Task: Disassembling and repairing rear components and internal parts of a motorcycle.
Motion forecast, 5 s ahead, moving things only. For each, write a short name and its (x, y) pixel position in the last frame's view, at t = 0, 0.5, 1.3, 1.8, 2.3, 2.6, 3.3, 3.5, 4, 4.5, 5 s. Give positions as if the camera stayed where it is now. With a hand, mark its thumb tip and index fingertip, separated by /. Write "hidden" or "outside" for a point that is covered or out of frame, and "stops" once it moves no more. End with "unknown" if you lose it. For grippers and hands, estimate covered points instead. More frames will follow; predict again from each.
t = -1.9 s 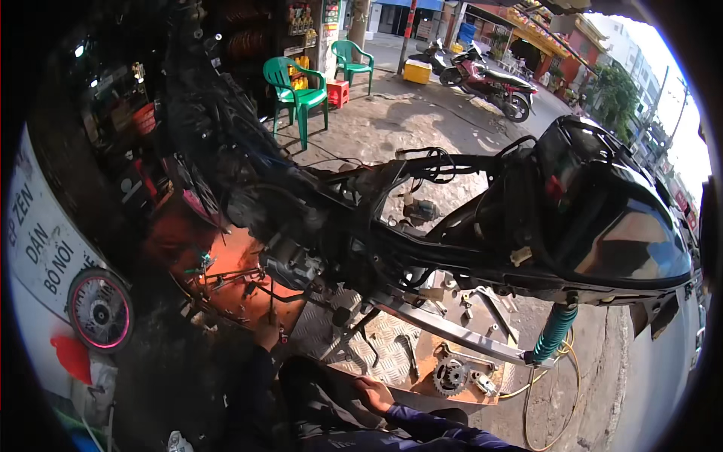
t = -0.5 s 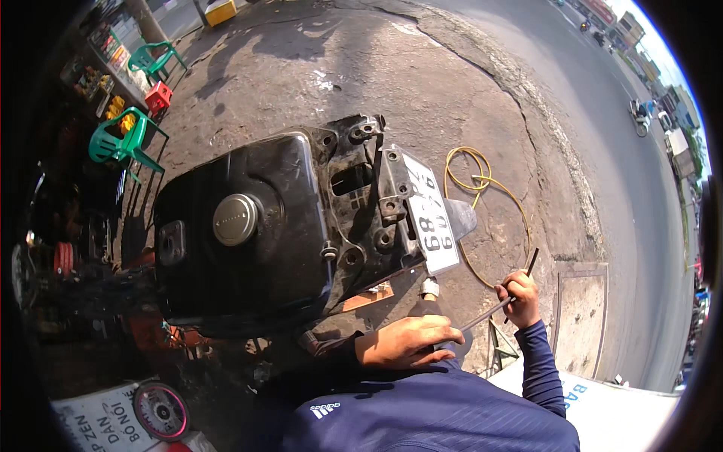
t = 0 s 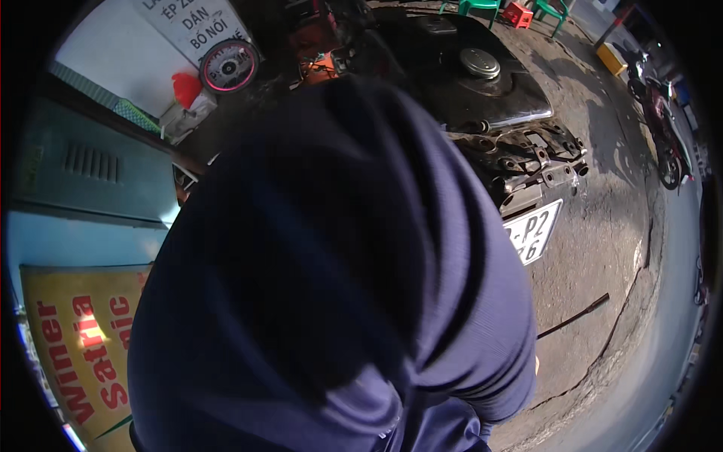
T-handle socket wrench: (565, 323) (572, 280) (505, 278) (502, 280) (484, 284) (521, 280) (531, 262) (527, 262) (522, 263) (526, 262) (538, 267)
small metal bolt: hidden hidden hidden hidden hidden (433, 165) (443, 228) (450, 230) (496, 138) hidden hidden
left hand: (483, 360)/(496, 343) (514, 362)/(503, 353) (494, 238)/(492, 256) (472, 215)/(478, 186) (448, 201)/(444, 164) (440, 183)/(431, 167) (446, 227)/(450, 223) (445, 228)/(457, 222) (509, 140)/(489, 140) (454, 92)/(441, 87) (440, 85)/(427, 80)
right hand: (499, 332)/(489, 333) (541, 328)/(545, 297) (526, 306)/(509, 293) (511, 316)/(503, 316) (500, 330)/(491, 320) (524, 319)/(515, 310) (543, 279)/(528, 287) (539, 284)/(521, 290) (534, 288)/(524, 293) (540, 284)/(525, 294) (550, 293)/(534, 297)

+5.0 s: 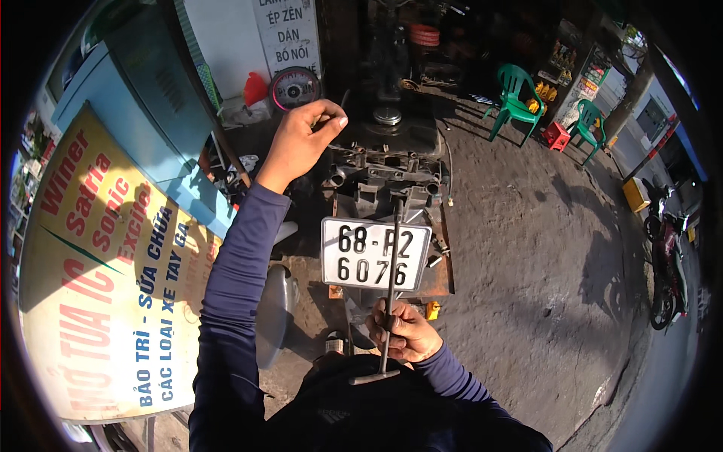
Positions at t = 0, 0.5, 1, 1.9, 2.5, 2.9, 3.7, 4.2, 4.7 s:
T-handle socket wrench: (392, 285) (387, 282) (444, 287) (424, 272) stops
left hand: (345, 120)/(344, 118) (378, 219)/(392, 197) (388, 206)/(390, 199) (384, 201)/(387, 196) (385, 205)/(389, 199) (394, 204)/(386, 205) (383, 207)/(393, 194) (395, 201)/(391, 198) (391, 203)/(385, 207)
right hand: (399, 319)/(380, 312) (388, 311)/(377, 310) (436, 300)/(432, 305) (402, 279)/(405, 281) stops

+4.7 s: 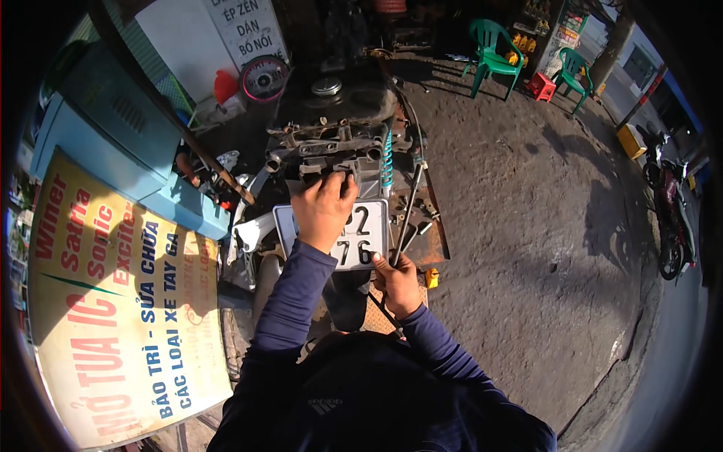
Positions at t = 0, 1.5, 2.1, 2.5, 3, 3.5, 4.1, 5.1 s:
T-handle socket wrench: (401, 243) (404, 241) (416, 252) (387, 291) (380, 280) (380, 269) (372, 259) (380, 278)
small metal bolt: hidden hidden hidden (299, 243) (324, 225) (359, 191) hidden hidden
left hand: (349, 179)/(343, 183) (344, 190)/(344, 178) (255, 89)/(265, 83) (288, 248)/(305, 245) (316, 223)/(327, 221) (360, 195)/(354, 187) (319, 190)/(305, 173) (278, 199)/(301, 199)
right hand: (376, 252)/(382, 260) (378, 257)/(386, 265) (407, 253)/(401, 263) (420, 310)/(414, 289) (411, 311)/(400, 288) (392, 295)/(381, 284) (382, 290)/(371, 279) (380, 312)/(377, 294)

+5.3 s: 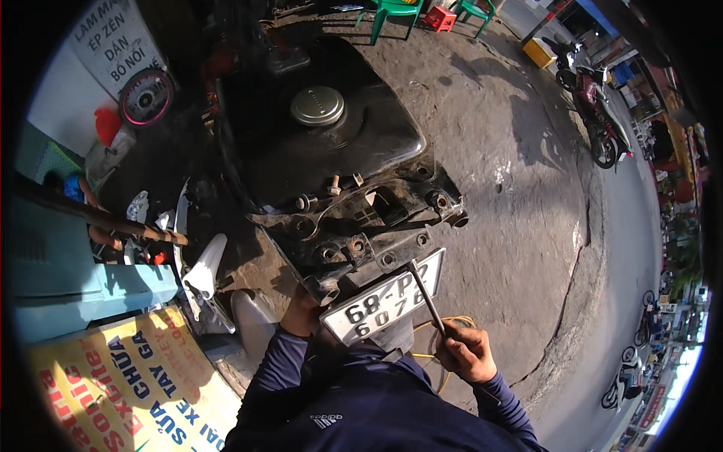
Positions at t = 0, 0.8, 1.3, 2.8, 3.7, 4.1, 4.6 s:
T-handle socket wrench: (434, 314) (445, 317) (442, 324) (434, 325) (405, 318) (459, 313) (431, 337)
left hand: (332, 296)/(327, 278) (289, 340)/(309, 343) (429, 282)/(428, 292) (338, 290)/(353, 279) (340, 306)/(336, 289) (263, 303)/(268, 292) (408, 362)/(430, 352)
right hand: (451, 342)/(438, 323) (469, 340)/(450, 346) (457, 350)/(442, 344) (471, 342)/(460, 332) (426, 355)/(420, 355) (460, 353)/(457, 349) (430, 365)/(431, 369)

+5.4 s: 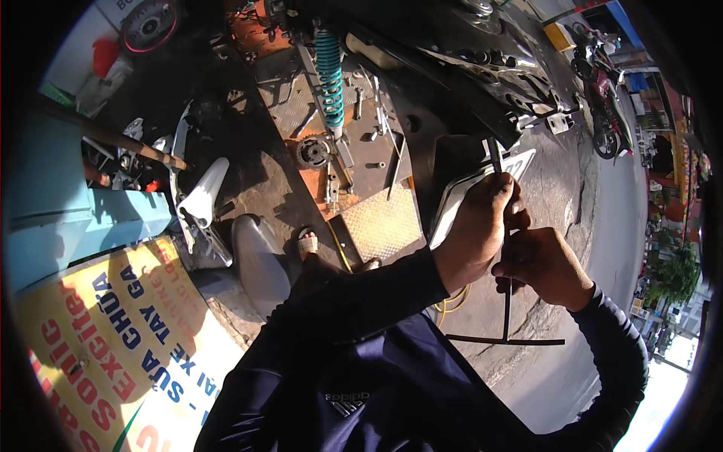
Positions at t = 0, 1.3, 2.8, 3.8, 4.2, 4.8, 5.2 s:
T-handle socket wrench: (506, 237) (492, 244) (487, 241) (517, 231) (507, 217) (515, 220) (517, 220)
left hand: (508, 177)/(515, 199) (505, 171)/(493, 206) (492, 174)/(486, 208) (525, 160)/(520, 191) (516, 188)/(515, 214) (539, 218)/(520, 243) (539, 210)/(521, 235)
right hand: (499, 270)/(508, 266) (486, 327)/(496, 324) (488, 336)/(474, 337) (513, 300)/(525, 288) (505, 287)/(513, 277) (483, 339)/(494, 337) (514, 317)/(521, 314)

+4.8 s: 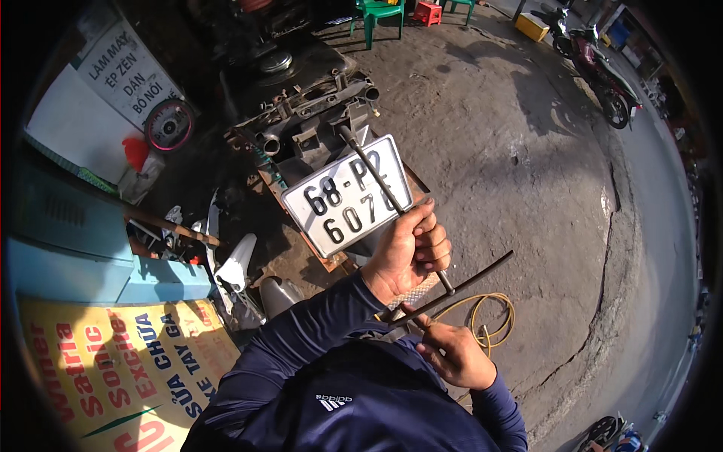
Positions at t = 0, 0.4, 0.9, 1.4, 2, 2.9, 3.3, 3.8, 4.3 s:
T-handle socket wrench: (402, 211) (402, 210) (401, 208) (393, 206) (376, 220) (363, 225) (368, 230) (371, 220) (356, 226)
left hand: (431, 199)/(414, 232) (426, 190)/(410, 224) (416, 179)/(403, 211) (399, 171)/(392, 202) (359, 183)/(367, 203) (385, 204)/(374, 239) (375, 189)/(360, 224) (369, 172)/(361, 204) (308, 297)/(351, 283)
right hand: (425, 351)/(436, 347) (456, 320)/(464, 316) (460, 302)/(465, 297) (445, 328)/(463, 316) (451, 308)/(450, 300) (401, 374)/(409, 365) (425, 333)/(429, 331) (423, 372)/(434, 371) (393, 310)/(417, 295)

